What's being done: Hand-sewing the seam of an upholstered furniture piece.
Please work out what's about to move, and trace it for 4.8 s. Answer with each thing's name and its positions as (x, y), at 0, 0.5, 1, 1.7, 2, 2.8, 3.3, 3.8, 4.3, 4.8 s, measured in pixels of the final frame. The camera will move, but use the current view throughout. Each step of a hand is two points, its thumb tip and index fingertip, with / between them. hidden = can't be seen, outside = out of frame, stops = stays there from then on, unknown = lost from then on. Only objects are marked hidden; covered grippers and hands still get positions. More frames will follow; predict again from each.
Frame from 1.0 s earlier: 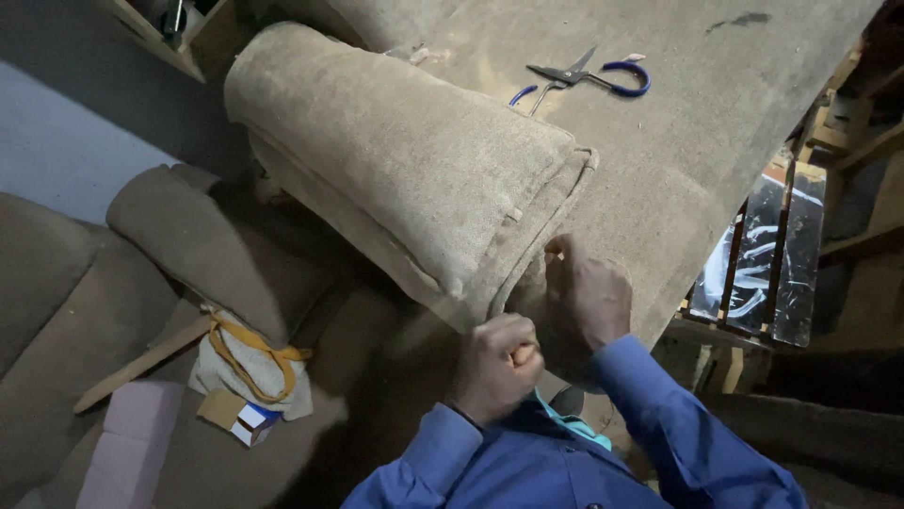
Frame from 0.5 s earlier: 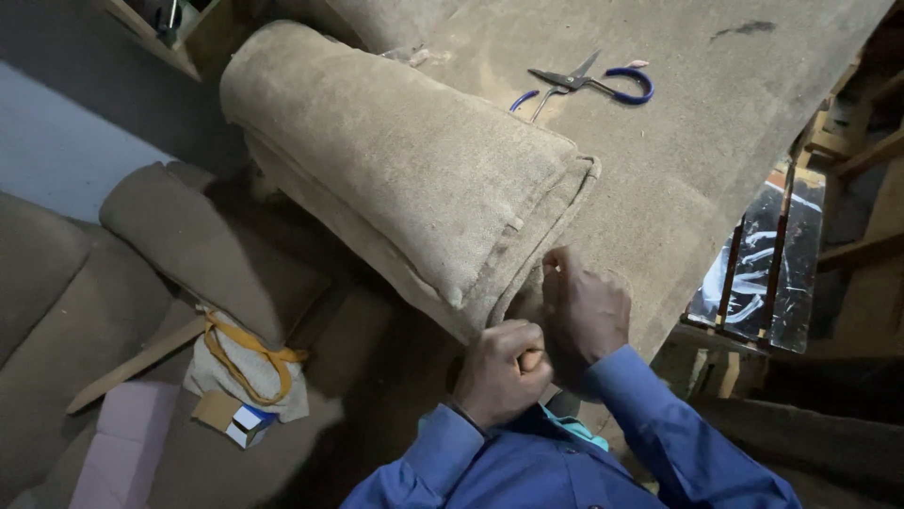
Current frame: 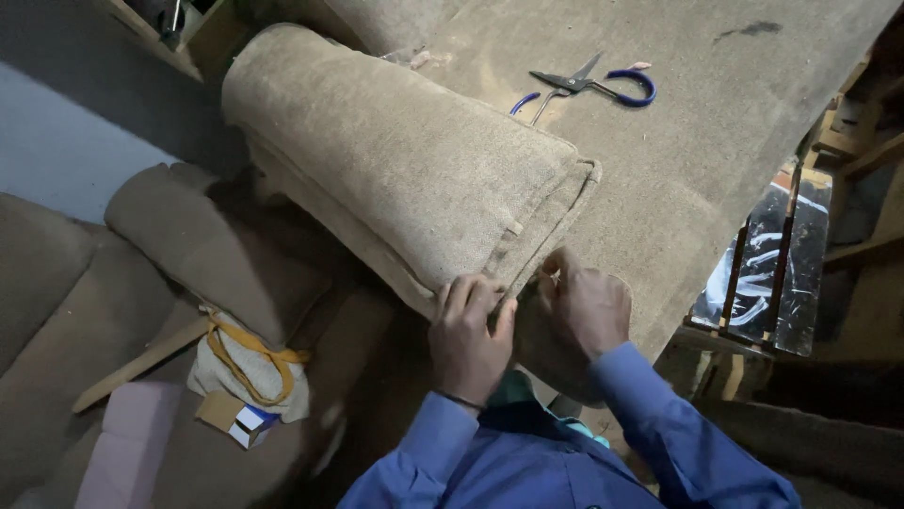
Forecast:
left hand: (514, 302)/(499, 293) (508, 296)/(504, 284) (510, 294)/(504, 285) (502, 302)/(518, 296) (512, 310)/(517, 292) (508, 317)/(517, 301) (508, 319)/(515, 305) (517, 322)/(515, 313) (517, 320)/(509, 318) (506, 317)/(494, 329)
right hand: (543, 278)/(552, 276) (547, 281)/(559, 276) (547, 284)/(551, 282) (545, 310)/(547, 280) (545, 293)/(554, 283) (545, 285)/(544, 277) (545, 285)/(547, 280) (571, 283)/(545, 267) (546, 282)/(542, 271) (499, 331)/(498, 320)

